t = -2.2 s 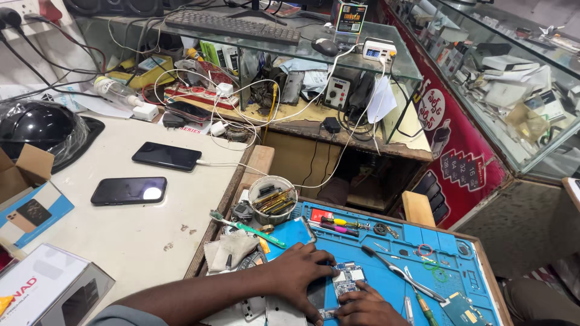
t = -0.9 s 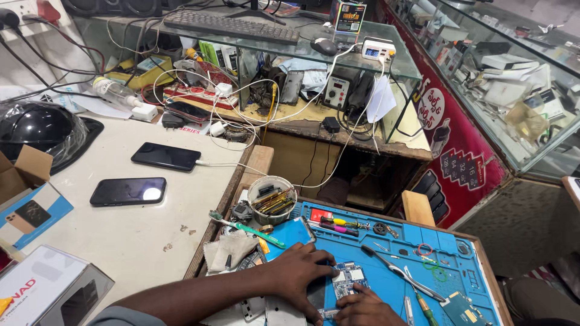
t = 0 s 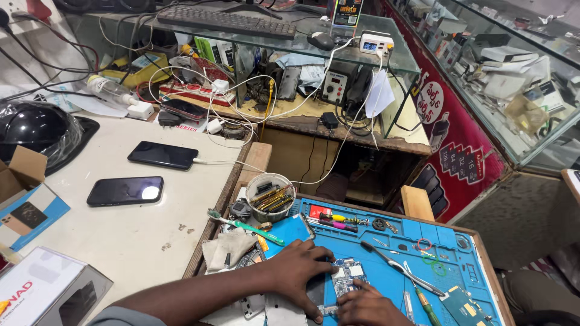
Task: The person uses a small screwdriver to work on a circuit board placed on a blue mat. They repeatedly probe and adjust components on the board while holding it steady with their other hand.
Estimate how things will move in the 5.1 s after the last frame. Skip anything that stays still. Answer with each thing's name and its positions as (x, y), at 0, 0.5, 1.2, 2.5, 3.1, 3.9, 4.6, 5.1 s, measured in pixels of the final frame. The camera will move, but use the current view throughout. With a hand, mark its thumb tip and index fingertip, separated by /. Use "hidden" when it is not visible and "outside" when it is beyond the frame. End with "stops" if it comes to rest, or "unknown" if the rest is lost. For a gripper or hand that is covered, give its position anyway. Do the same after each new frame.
small orange-handled screwdriver: hidden (385, 322) (378, 320) (375, 325) outside outside outside outside
right hand: (348, 323)/(344, 321) (352, 321)/(354, 320) (351, 318)/(347, 314) (347, 325)/(343, 321) outside/(330, 324) (351, 324)/(342, 315) stops

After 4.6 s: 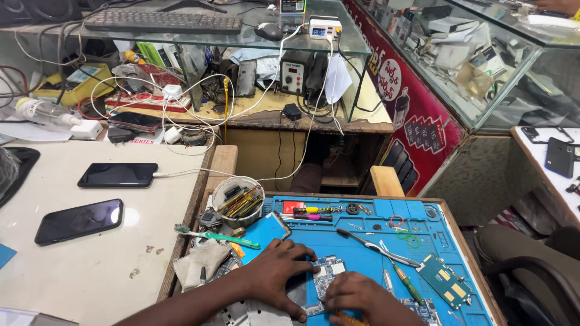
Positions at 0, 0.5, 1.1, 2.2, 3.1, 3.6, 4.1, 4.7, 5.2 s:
small orange-handled screwdriver: (351, 320) (356, 317) (352, 309) (358, 298) (349, 303) (357, 295) (353, 306) (349, 304) (339, 317)
blue circuit board: (328, 278) (327, 278) (326, 280) (326, 282) (326, 289) (328, 289) (327, 287) (336, 268) (342, 270)
left hand: (300, 323)/(315, 270) (298, 323)/(314, 271) (297, 323)/(314, 271) (294, 320)/(312, 266) outside/(326, 260) outside/(326, 257) (293, 319)/(326, 257) (303, 303)/(303, 272) (307, 299)/(296, 284)
right hand: (332, 323)/(327, 312) (332, 317)/(327, 308) (335, 307)/(330, 297) (348, 296)/(338, 284) (341, 303)/(329, 292) (346, 296)/(333, 278) (347, 303)/(336, 291) (341, 305)/(333, 296) (333, 317)/(328, 310)

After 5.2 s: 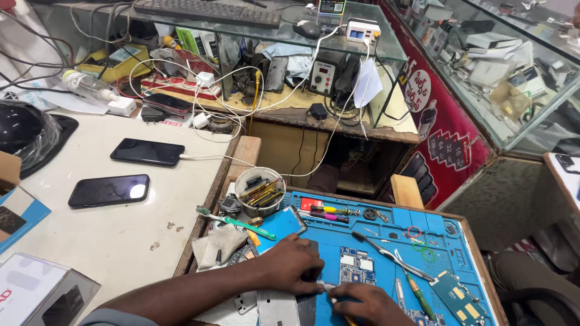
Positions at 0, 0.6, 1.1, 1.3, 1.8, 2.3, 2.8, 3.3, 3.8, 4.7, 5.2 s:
small orange-handled screwdriver: (347, 317) (358, 315) (361, 318) (359, 317) (355, 318) (351, 318) (360, 309) (357, 311) (364, 308) (369, 302) (371, 309)
blue circuit board: (356, 271) (355, 269) (355, 270) (355, 270) (355, 271) (353, 271) (349, 271) (339, 274) (338, 276) (331, 284) (332, 284)
left hand: (318, 294)/(308, 278) (318, 293)/(311, 279) (317, 296)/(312, 283) (316, 295)/(309, 282) (315, 296)/(307, 282) (315, 296)/(306, 282) (311, 299)/(302, 284) (305, 308)/(300, 288) (309, 312)/(331, 283) (311, 306)/(331, 271) (310, 303)/(331, 270)
right hand: (342, 315)/(337, 308) (347, 315)/(343, 305) (346, 315)/(341, 307) (350, 313)/(346, 306) (341, 318)/(337, 309) (343, 317)/(339, 309) (344, 308)/(337, 298) (341, 318)/(333, 306) (345, 316)/(339, 306) (350, 304)/(342, 291) (351, 315)/(348, 304)

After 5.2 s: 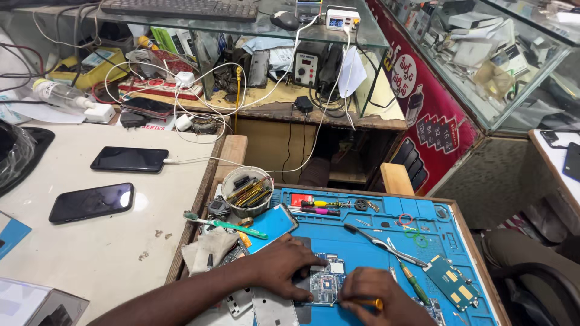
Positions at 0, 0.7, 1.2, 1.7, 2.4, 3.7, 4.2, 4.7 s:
small orange-handled screwdriver: (365, 302) (362, 314) (369, 302) (366, 297) (364, 294) (360, 311) (373, 307) (370, 295)
left hand: (305, 301)/(324, 266) (303, 295)/(319, 265) (300, 296)/(314, 266) (297, 301)/(314, 272) (296, 299)/(311, 270) (295, 300)/(311, 270) (296, 301)/(312, 270) (293, 305)/(310, 277)
right hand: (346, 310)/(342, 300) (340, 316)/(343, 310) (349, 306)/(344, 298) (349, 298)/(347, 289) (348, 294)/(348, 288) (348, 312)/(353, 306) (353, 305)/(353, 300) (356, 292)/(358, 288)

